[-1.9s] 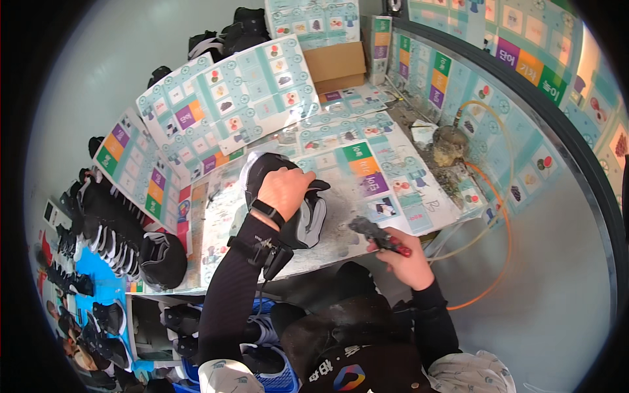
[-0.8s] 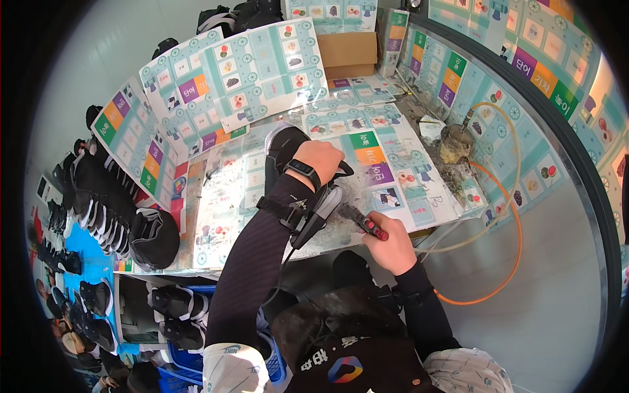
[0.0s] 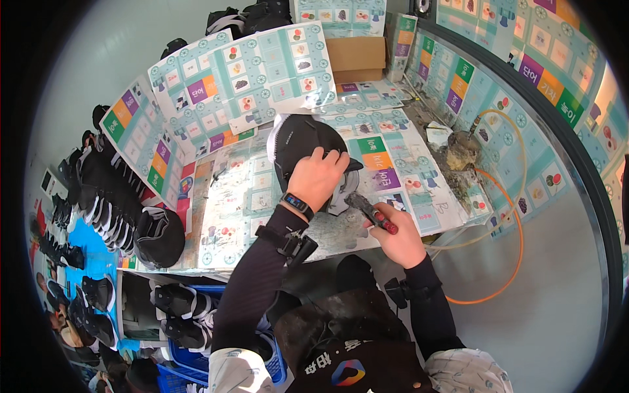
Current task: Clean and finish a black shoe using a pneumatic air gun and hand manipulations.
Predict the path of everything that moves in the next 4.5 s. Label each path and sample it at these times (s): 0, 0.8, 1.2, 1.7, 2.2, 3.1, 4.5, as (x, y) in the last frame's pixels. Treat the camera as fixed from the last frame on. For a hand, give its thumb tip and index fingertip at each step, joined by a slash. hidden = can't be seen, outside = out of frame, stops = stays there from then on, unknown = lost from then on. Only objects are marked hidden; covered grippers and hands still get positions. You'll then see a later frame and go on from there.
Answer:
pneumatic spray gun with red handle: (371, 212) (374, 222) (365, 232) (364, 238) (354, 253) (369, 233) (404, 208)
black shoe upper with grey lining: (310, 159) (299, 174) (288, 190) (288, 213) (285, 220) (286, 210) (282, 242)
left hand: (332, 166)/(342, 152) (325, 194)/(325, 170) (305, 225)/(301, 200) (298, 248)/(292, 234) (297, 263)/(291, 246) (299, 248)/(294, 237) (229, 257)/(226, 247)
right hand: (374, 224)/(372, 213) (378, 237)/(379, 227) (372, 244)/(373, 235) (365, 248)/(368, 244) (358, 261)/(359, 256) (372, 244)/(373, 240) (334, 233)/(329, 214)

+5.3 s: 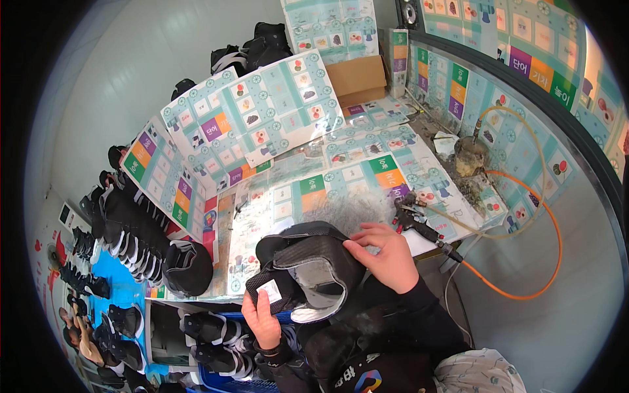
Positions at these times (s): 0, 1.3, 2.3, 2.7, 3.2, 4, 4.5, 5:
pneumatic spray gun with red handle: (415, 222) (402, 249) (424, 251) (405, 267) (385, 278) (387, 288) (407, 265) (408, 269)
black shoe upper with grey lining: (305, 270) (326, 218) (324, 204) (327, 212) (325, 214) (323, 216) (323, 201) (330, 217)
left hand: (261, 291)/(252, 279) (301, 200)/(300, 207) (289, 181)/(283, 178) (308, 187)/(302, 181) (304, 189)/(299, 180) (309, 191)/(308, 182) (300, 172)/(307, 164) (314, 193)/(320, 187)
right hand: (348, 244)/(357, 241) (394, 265)/(393, 256) (416, 265)/(413, 254) (396, 282)/(400, 274) (380, 291)/(380, 277) (386, 303)/(386, 290) (402, 281)/(401, 266) (398, 284)/(399, 275)

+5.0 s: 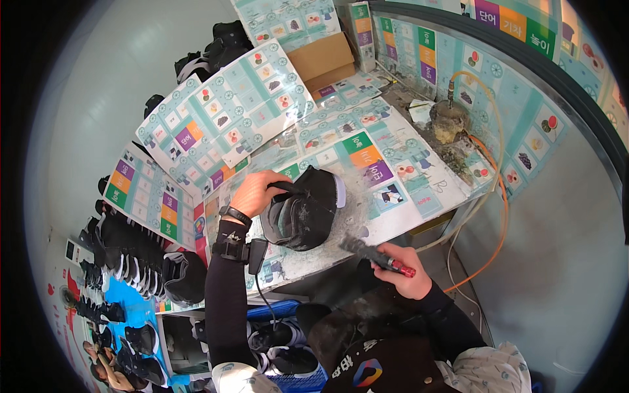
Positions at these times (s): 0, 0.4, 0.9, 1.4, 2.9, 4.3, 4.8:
pneumatic spray gun with red handle: (377, 257) (372, 263) (381, 254) (396, 210) (389, 189) stops
black shoe upper with grey lining: (302, 209) (299, 210) (303, 211) (249, 219) (179, 277) (129, 299) (166, 293)
black shoe upper with grey lining: hidden hidden hidden hidden hidden (170, 303) (143, 382)
left hand: (281, 188)/(287, 180) (278, 191)/(284, 182) (281, 192)/(286, 181) (216, 221)/(210, 214) (194, 276)/(181, 265) (143, 320)/(138, 318) outside
right hand: (378, 270)/(378, 261) (378, 274)/(377, 265) (382, 269)/(381, 259) (400, 223)/(393, 207) (368, 259)/(359, 250) (199, 304)/(189, 300) (185, 288)/(182, 286)

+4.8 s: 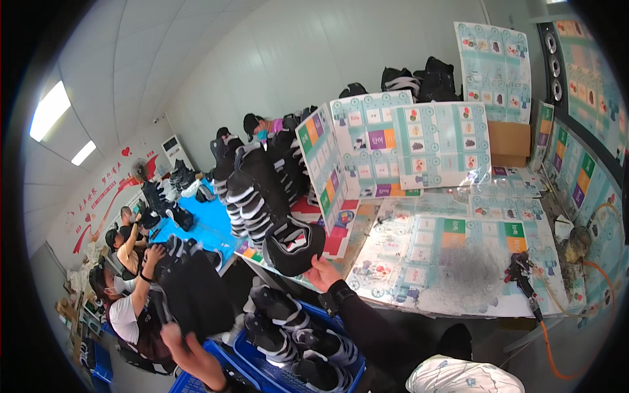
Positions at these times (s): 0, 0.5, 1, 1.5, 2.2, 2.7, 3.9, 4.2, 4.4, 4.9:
black shoe upper with grey lining: (293, 246) (312, 248) stops
black shoe upper with grey lining: (197, 295) (299, 351) (417, 312) (410, 322) (426, 324) (426, 303) (361, 374) (362, 374) (371, 365) (402, 363)
left hand: (184, 333)/(167, 323) (264, 360)/(253, 342) (379, 323)/(379, 302) (383, 323)/(378, 320) (394, 341)/(392, 314) (397, 316)/(395, 294) (336, 384)/(320, 366) (337, 385)/(328, 368) (350, 376)/(344, 362) (370, 360)/(369, 360)
right hand: (311, 254)/(309, 250) (338, 306)/(327, 273) (454, 304)/(455, 293) (440, 310)/(444, 293) (456, 326)/(457, 300) (452, 301)/(453, 279) (381, 342)/(372, 334) (383, 337)/(376, 329) (393, 329)/(391, 323) (423, 320)/(425, 319)

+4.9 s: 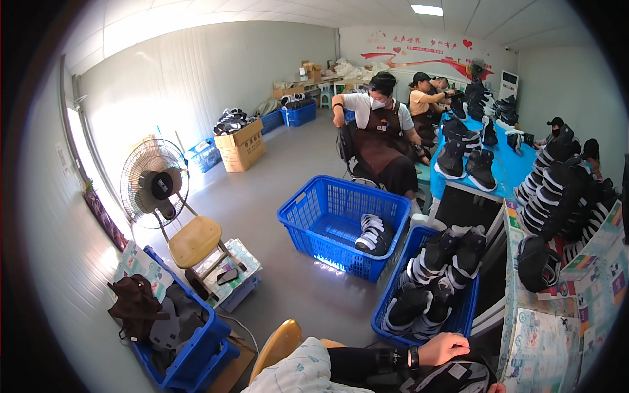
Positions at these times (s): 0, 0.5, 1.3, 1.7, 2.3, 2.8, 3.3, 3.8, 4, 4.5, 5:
black shoe upper with grey lining: (454, 377) outside (533, 388) outside outside outside outside outside outside outside (543, 390)
left hand: (466, 348)/(463, 348) (483, 372)/(476, 373) (529, 367)/(529, 375) (558, 367)/(562, 360) (556, 372)/(555, 368) (555, 376)/(555, 372) (554, 377)/(555, 373) (556, 376)/(557, 373) (556, 377)/(558, 374) (567, 370)/(569, 367) (566, 368)/(567, 363)
right hand: (494, 384)/(490, 386) outside outside outside unknown

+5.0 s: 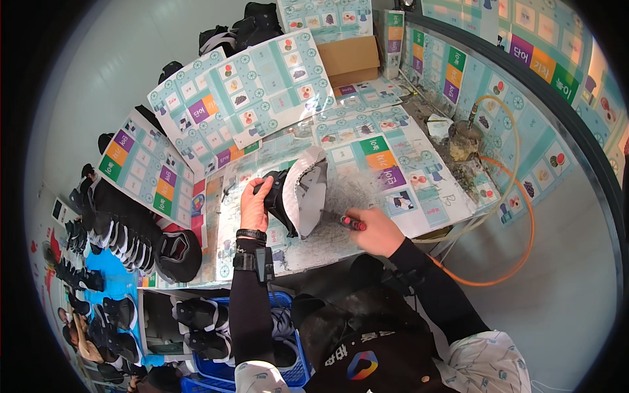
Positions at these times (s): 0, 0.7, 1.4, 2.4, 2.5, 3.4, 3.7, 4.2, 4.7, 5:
pneumatic spray gun with red handle: (343, 220) (355, 219) (346, 230) (347, 214) (347, 227) (351, 240) (349, 245) (410, 216) (402, 218) (377, 220)
black shoe upper with grey lining: (297, 194) (297, 218) (295, 225) (299, 222) (301, 223) (301, 224) (300, 223) (302, 213) (266, 188) (298, 183)
left hand: (268, 177)/(264, 176) (270, 199)/(268, 186) (262, 213)/(263, 192) (274, 187)/(275, 191) (275, 187)/(276, 192) (275, 188)/(276, 195) (273, 186)/(273, 191) (280, 189)/(265, 175) (290, 173)/(286, 174) (333, 167)/(322, 164)
right hand: (354, 226)/(347, 218) (362, 228)/(359, 216) (356, 237)/(352, 229) (354, 223)/(354, 217) (352, 235)/(351, 233) (358, 249)/(358, 243) (361, 259)/(354, 254) (414, 236)/(403, 216) (407, 235)/(396, 218) (382, 230)/(380, 217)

